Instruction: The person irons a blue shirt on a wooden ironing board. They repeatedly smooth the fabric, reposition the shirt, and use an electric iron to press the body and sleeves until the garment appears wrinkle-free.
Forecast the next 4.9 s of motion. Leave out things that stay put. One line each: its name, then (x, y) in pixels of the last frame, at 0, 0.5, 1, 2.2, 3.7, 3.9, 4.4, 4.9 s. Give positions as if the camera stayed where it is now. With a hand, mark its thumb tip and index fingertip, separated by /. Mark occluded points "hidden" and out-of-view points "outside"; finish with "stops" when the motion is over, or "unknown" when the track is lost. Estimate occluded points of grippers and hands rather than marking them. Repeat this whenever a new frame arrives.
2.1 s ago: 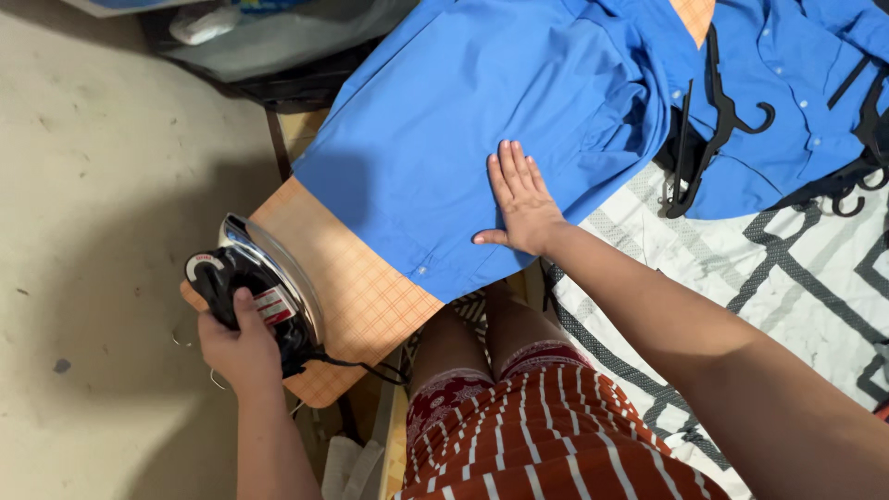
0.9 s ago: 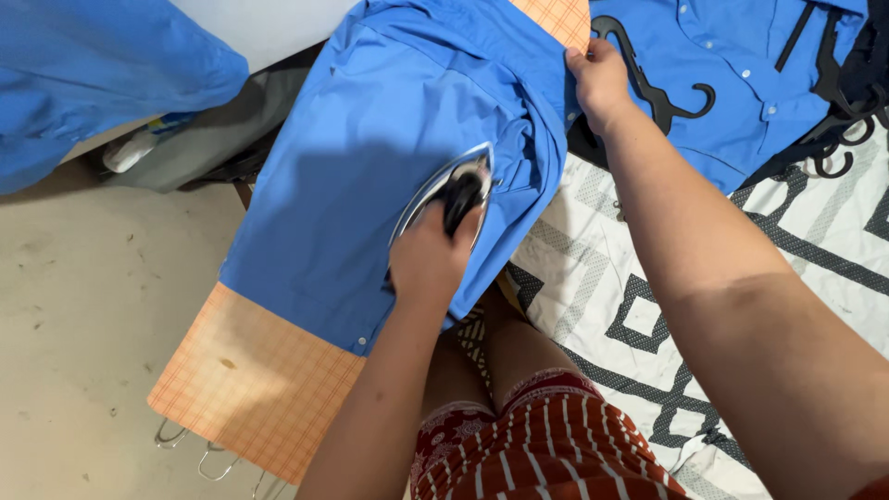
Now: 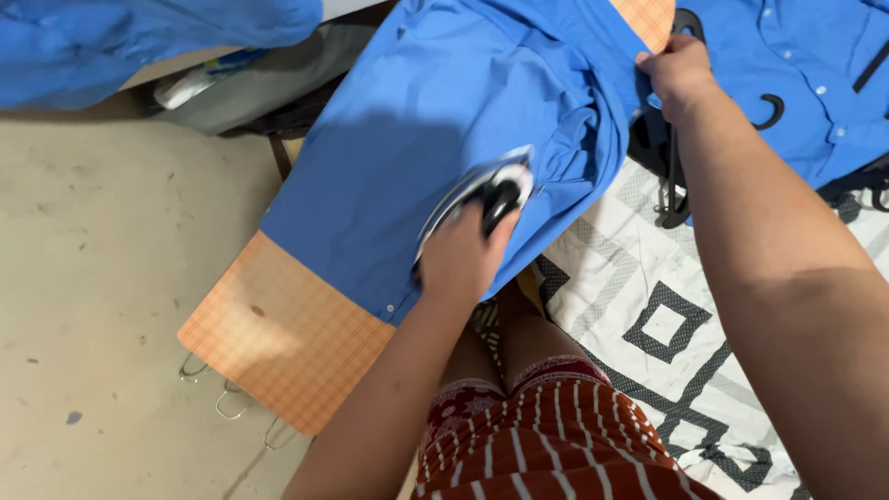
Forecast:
black and chrome electric iron: (476, 211) (460, 217) (407, 264) (317, 294) (153, 466) (155, 451) (198, 436) (154, 423)
blue button-up shirt: (458, 146) (448, 129) (442, 135) (478, 156) (499, 102) (493, 114) (453, 139) (464, 138)
left hand: (514, 216)/(480, 227) (524, 217)/(489, 224) (468, 266)/(437, 276) (394, 281)/(362, 279) (197, 396)/(207, 414) (181, 394)/(194, 412) (200, 400)/(213, 408) (219, 370)/(198, 388)
right hand: (636, 54)/(641, 45) (643, 50)/(646, 42) (633, 43)/(638, 32) (650, 38)/(658, 25) (645, 97)/(671, 81) (627, 123)/(651, 112) (588, 127)/(605, 98) (599, 83)/(600, 61)

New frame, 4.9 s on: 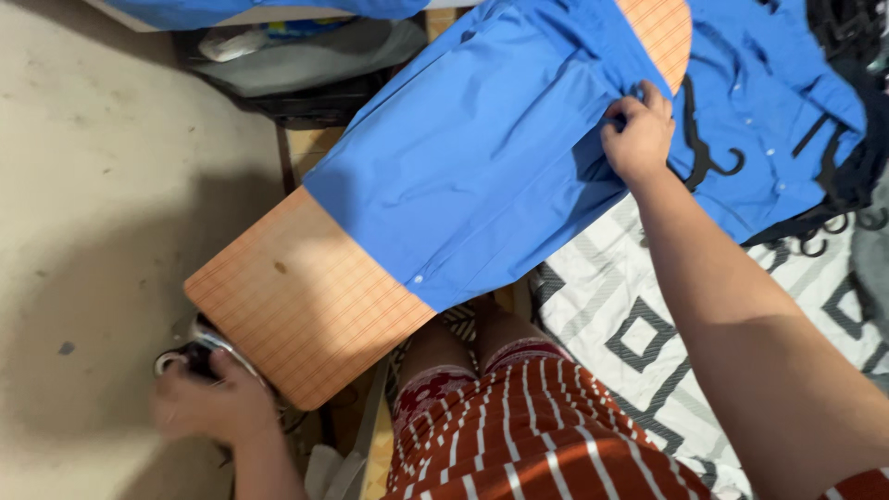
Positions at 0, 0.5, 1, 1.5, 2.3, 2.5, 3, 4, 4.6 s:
black and chrome electric iron: (208, 364) (199, 387) stops
blue button-up shirt: (489, 156) (464, 161) (460, 163) (436, 167) (356, 94) (406, 158) (414, 146) (431, 168) (415, 169)
left hand: (231, 344)/(203, 363) (336, 231)/(332, 243) (277, 224)/(276, 235) (361, 275)/(366, 299) (163, 218)/(170, 230) (286, 261)/(295, 271) (293, 271)/(305, 278) (270, 213)/(274, 216) (314, 241)/(268, 228)
right hand: (614, 124)/(616, 106) (616, 119)/(621, 119) (650, 121)/(644, 120) (606, 126)/(570, 144) outside (548, 114)/(534, 118) (548, 43)/(526, 42) (507, 125)/(512, 63) (491, 123)/(517, 65)

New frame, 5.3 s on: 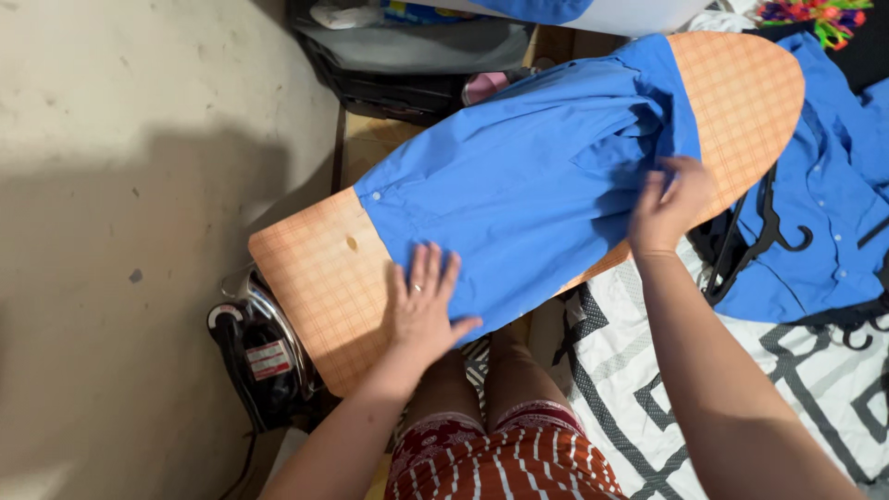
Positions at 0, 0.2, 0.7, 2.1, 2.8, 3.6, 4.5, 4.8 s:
black and chrome electric iron: (261, 356) (261, 356) (261, 356) (261, 356) (259, 386) (413, 292) (498, 222) (527, 211)
blue button-up shirt: (525, 187) (528, 193) (537, 192) (545, 207) (545, 207) (545, 207) (545, 207) (555, 224)
left hand: (481, 317)/(445, 251) (490, 356)/(480, 295) (468, 353)/(507, 321) (267, 317)/(241, 334) (235, 363)/(237, 382) (413, 274)/(394, 284) (474, 234)/(440, 232) (506, 228)/(470, 222)
right hand: (652, 174)/(667, 164) (681, 181)/(688, 187) (703, 190)/(694, 186) (582, 214)/(655, 159) (534, 222)/(561, 167) (557, 245)/(552, 154) (690, 130)/(708, 133) (675, 163)/(675, 162)

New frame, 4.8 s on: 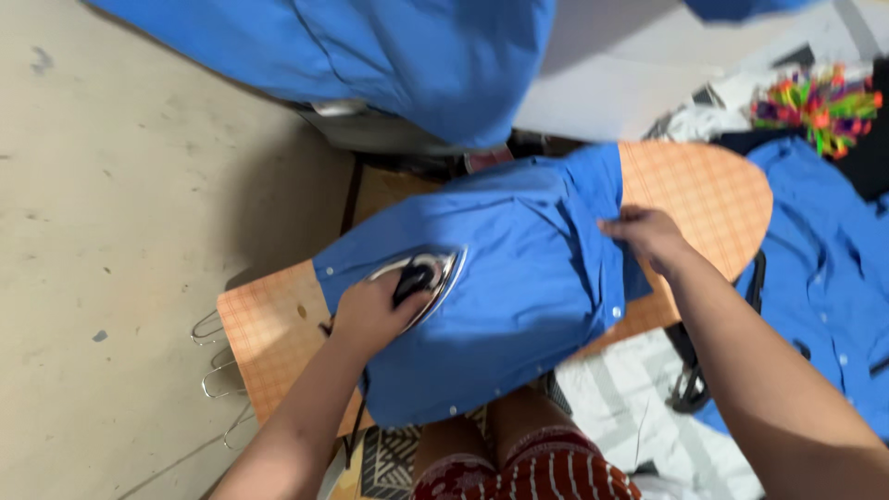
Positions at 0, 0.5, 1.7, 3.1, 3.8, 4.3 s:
black and chrome electric iron: (410, 289) (393, 290) (444, 271) (500, 285) (533, 280) (404, 307)
blue button-up shirt: (486, 285) (483, 276) (483, 280) (497, 254) (485, 250) (484, 263)
left hand: (426, 293)/(400, 287) (415, 298)/(391, 289) (468, 285)/(441, 270) (540, 309)/(499, 296) (580, 300)/(548, 288) (432, 329)/(408, 313)
right hand: (599, 223)/(605, 221) (614, 207)/(606, 205) (617, 244)/(610, 231) (619, 250)/(607, 233) (619, 251)/(611, 239) (607, 239)/(617, 218)

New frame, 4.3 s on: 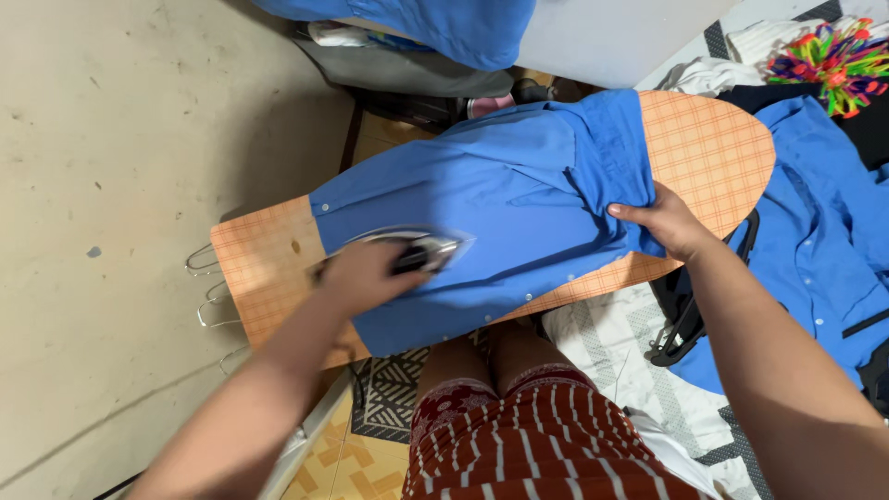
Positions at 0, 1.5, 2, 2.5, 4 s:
black and chrome electric iron: (399, 260) (447, 213) (458, 208) (337, 264) (301, 292)
left hand: (427, 283)/(403, 266) (478, 217)/(442, 211) (491, 219)/(456, 209) (363, 272)/(336, 264) (293, 269)/(278, 283)
right hand: (614, 210)/(626, 190) (614, 182)/(610, 176) (620, 181)/(614, 177) (625, 218)/(626, 204) (714, 290)/(717, 306)

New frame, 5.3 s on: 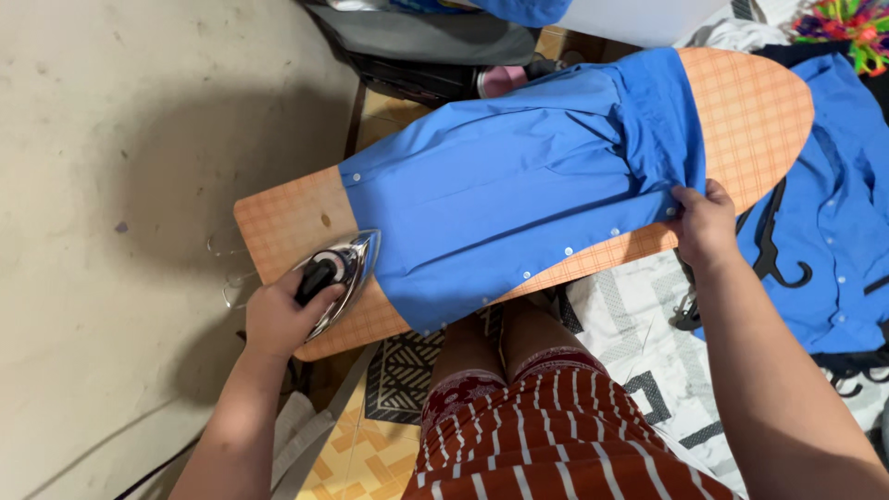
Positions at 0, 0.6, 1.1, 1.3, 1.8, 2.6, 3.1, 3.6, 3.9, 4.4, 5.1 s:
black and chrome electric iron: (328, 282) (472, 211) (318, 241) (326, 259) (437, 251) (471, 235) (411, 230) (451, 227) (392, 242) (336, 243) (329, 254)
blue button-up shirt: (521, 187) (516, 180) (511, 195) (523, 193) (541, 196) (554, 199) (544, 191) (550, 186) (546, 199) (529, 181) (537, 188)
left hand: (339, 288)/(314, 272) (514, 231)/(480, 214) (336, 244)/(311, 241) (340, 265)/(318, 253) (480, 264)/(442, 257) (524, 252)/(483, 245) (452, 252)/(414, 241) (486, 251)/(453, 233) (430, 257)/(399, 243) (356, 260)/(321, 238) (458, 334)/(462, 324)
right hand: (672, 189)/(677, 186) (641, 220)/(645, 212) (656, 197)/(632, 197) (678, 182)/(655, 171) (713, 173)/(682, 157) (710, 202)/(692, 174) (703, 199)/(692, 173) (709, 192)/(691, 169) (695, 191)/(693, 180) (691, 184)/(681, 178) (669, 179)/(687, 160)

